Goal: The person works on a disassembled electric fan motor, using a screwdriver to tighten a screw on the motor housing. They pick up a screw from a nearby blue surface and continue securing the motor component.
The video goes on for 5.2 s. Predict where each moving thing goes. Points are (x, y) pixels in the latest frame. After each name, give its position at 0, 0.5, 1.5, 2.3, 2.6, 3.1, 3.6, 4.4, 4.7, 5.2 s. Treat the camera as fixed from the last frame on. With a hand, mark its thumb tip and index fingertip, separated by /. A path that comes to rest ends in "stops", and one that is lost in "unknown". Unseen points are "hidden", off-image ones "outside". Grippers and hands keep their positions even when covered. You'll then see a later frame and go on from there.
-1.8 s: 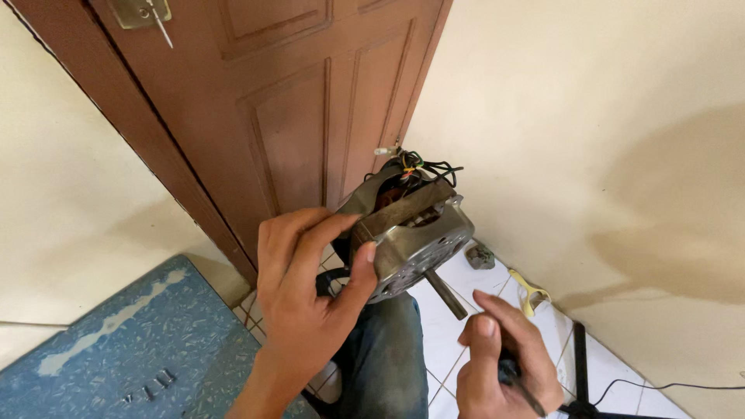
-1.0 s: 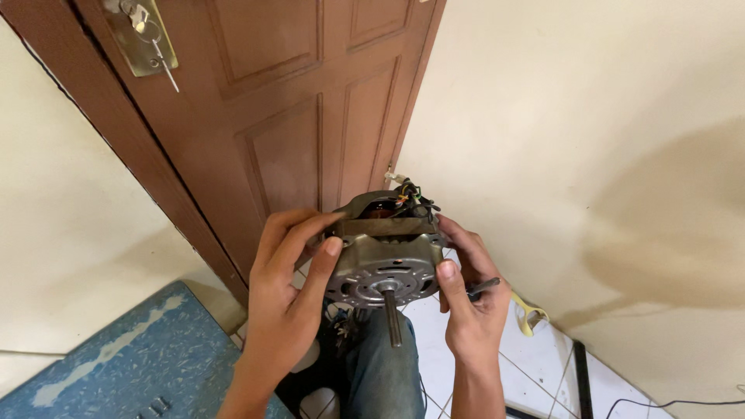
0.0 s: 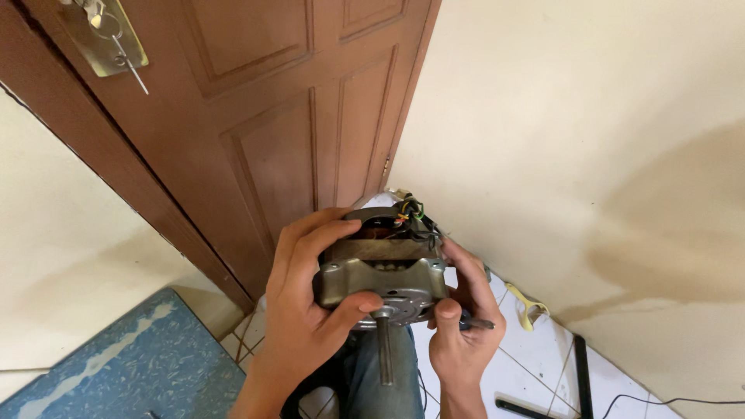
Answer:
metal fan motor: (381, 265) (383, 262) (383, 256) (390, 252) (388, 259) (475, 258) stops
black-handled screwdriver: (469, 321) (458, 331) (451, 350) (458, 390) (456, 395) (437, 411) outside outside outside outside
left hand: (384, 296)/(346, 221) (386, 304)/(337, 221) (364, 310)/(313, 233) (350, 344)/(320, 294) (345, 346)/(316, 298) (336, 372)/(306, 327) outside outside outside outside
right hand: (448, 300)/(450, 245) (413, 309)/(452, 250) (411, 310)/(443, 274) (433, 338)/(459, 299) (429, 347)/(456, 304) (412, 369)/(429, 329) (333, 416)/(333, 383) outside outside outside/(165, 406)

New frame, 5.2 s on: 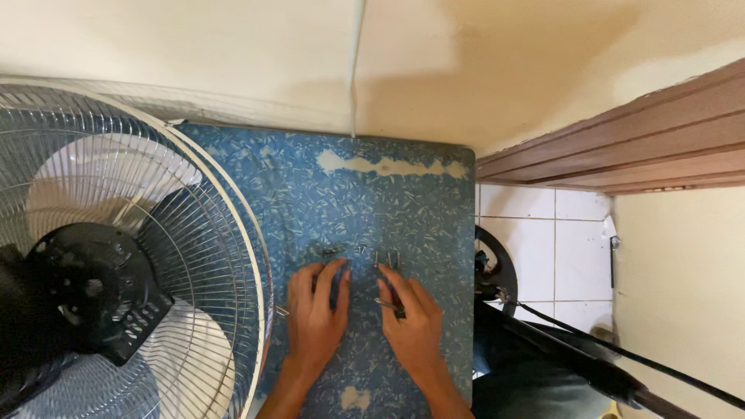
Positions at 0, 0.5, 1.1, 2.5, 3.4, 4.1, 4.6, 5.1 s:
black-handled screwdriver: (395, 308) (399, 293) (405, 294) (448, 333) outside outside outside outside
long metal screw: (397, 258) (397, 258) (397, 258) (421, 294) outside outside outside outside
left hand: (346, 276)/(340, 259) (355, 272)/(350, 247) (364, 272)/(363, 246) (399, 305)/(400, 293) outside outside outside outside
right hand: (380, 284)/(383, 265) (387, 270)/(391, 253) (393, 274)/(397, 252) (417, 311)/(428, 284) outside/(512, 410) outside outside outside

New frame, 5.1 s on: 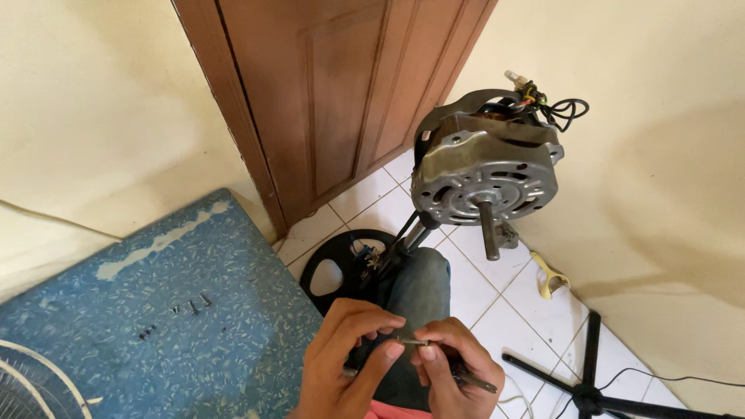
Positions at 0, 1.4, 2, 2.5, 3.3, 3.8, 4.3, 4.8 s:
black-handled screwdriver: (466, 375) (472, 381) (482, 370) (480, 376) (496, 371) (495, 379) (498, 378) (508, 372)
long metal screw: (412, 341) (430, 341) (438, 329) (438, 337) (454, 321) (452, 325) (449, 330) (456, 322)
left hand: (394, 343)/(394, 323) (418, 323)/(416, 326) (429, 298)/(415, 334) (433, 303)/(412, 344) (439, 297)/(441, 310) (443, 294)/(426, 322) (455, 290)/(439, 320) (457, 278)/(436, 328)
right hand: (426, 341)/(423, 332) (435, 340)/(436, 332) (445, 331)/(448, 322) (447, 340)/(450, 329) (458, 326)/(467, 316) (453, 336)/(461, 328) (454, 337)/(462, 331) (463, 328)/(472, 321)

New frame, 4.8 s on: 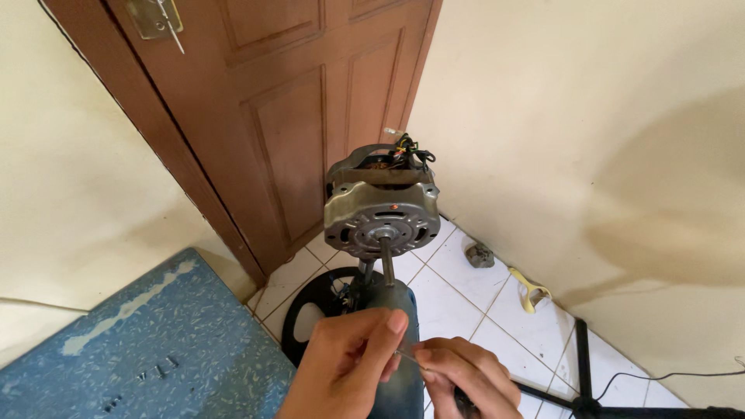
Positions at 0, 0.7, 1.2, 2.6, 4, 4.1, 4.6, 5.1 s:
black-handled screwdriver: (464, 403) (481, 378) (490, 303) (487, 254) (473, 249) (472, 252) (462, 256) (467, 258)
long metal screw: (409, 357) (431, 336) (441, 247) (427, 230) hidden hidden hidden hidden
small metal nut: hidden hidden (397, 309) (382, 322) (374, 326) (372, 324) (363, 313) (366, 272)
left hand: (400, 315)/(386, 366) (394, 319)/(387, 343) (399, 314)/(393, 307) (390, 323)/(375, 321) (387, 328)/(370, 324) (382, 321)/(370, 323) (373, 308)/(363, 309) (366, 270)/(370, 269)
right hand: (421, 361)/(426, 353) (441, 340)/(442, 332) (448, 261)/(456, 248) (428, 245)/(439, 234) (427, 241)/(435, 211) (428, 243)/(436, 213) (417, 248)/(430, 215) (417, 249)/(432, 219)

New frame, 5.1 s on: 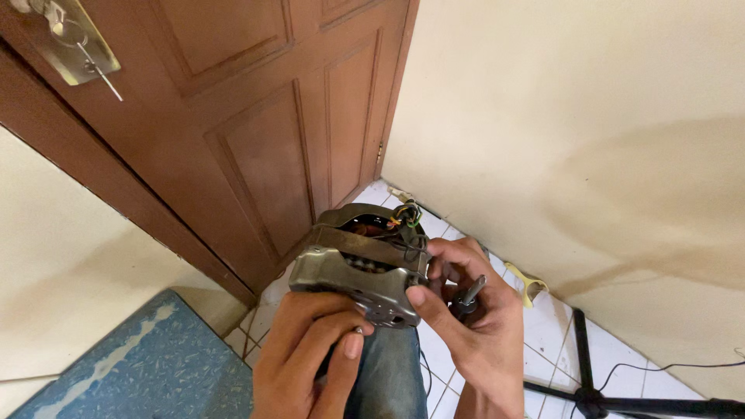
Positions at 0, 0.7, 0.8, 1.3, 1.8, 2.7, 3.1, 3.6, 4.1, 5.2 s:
black-handled screwdriver: (466, 300) (465, 307) (466, 309) (467, 312) (473, 326) (477, 360) (491, 346) (471, 340) (461, 371) (480, 346)
long metal screw: hidden hidden hidden (423, 279) (424, 284) hidden hidden (406, 304) (389, 310) (388, 306)
small metal nut: (357, 331) (358, 311) (359, 309) (369, 304) hidden hidden hidden hidden hidden hidden
left hand: (357, 328)/(362, 325) (356, 314)/(359, 305) (357, 317)/(357, 304) (368, 308)/(364, 291) (376, 326)/(352, 305) (397, 345)/(402, 319) (404, 340)/(399, 325) (380, 325)/(372, 316) (362, 326)/(354, 313) (370, 327)/(358, 311)
right hand: (411, 291)/(425, 257) (405, 293)/(427, 266) (405, 293)/(429, 264) (427, 289)/(430, 259) (428, 293)/(433, 265) (415, 339)/(421, 320) (415, 333)/(431, 318) (417, 305)/(417, 280) (407, 326)/(408, 297) (422, 312)/(427, 296)

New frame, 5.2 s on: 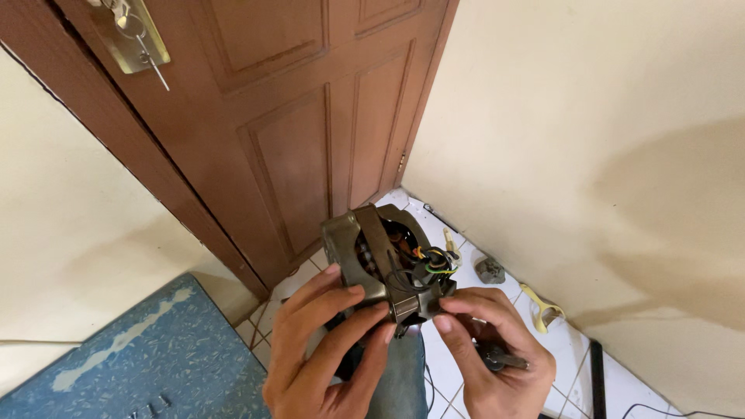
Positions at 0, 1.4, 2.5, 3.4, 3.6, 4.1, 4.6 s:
black-handled screwdriver: (496, 356) (486, 359) (494, 330) (472, 339) (478, 333) stops
left hand: (388, 327)/(379, 309) (395, 320)/(380, 309) (405, 319)/(385, 307) (383, 310)/(379, 302) stops
right hand: (440, 318)/(446, 302) (438, 306)/(442, 290) (432, 300)/(441, 283) (429, 292)/(435, 280) (425, 289)/(434, 278) stops

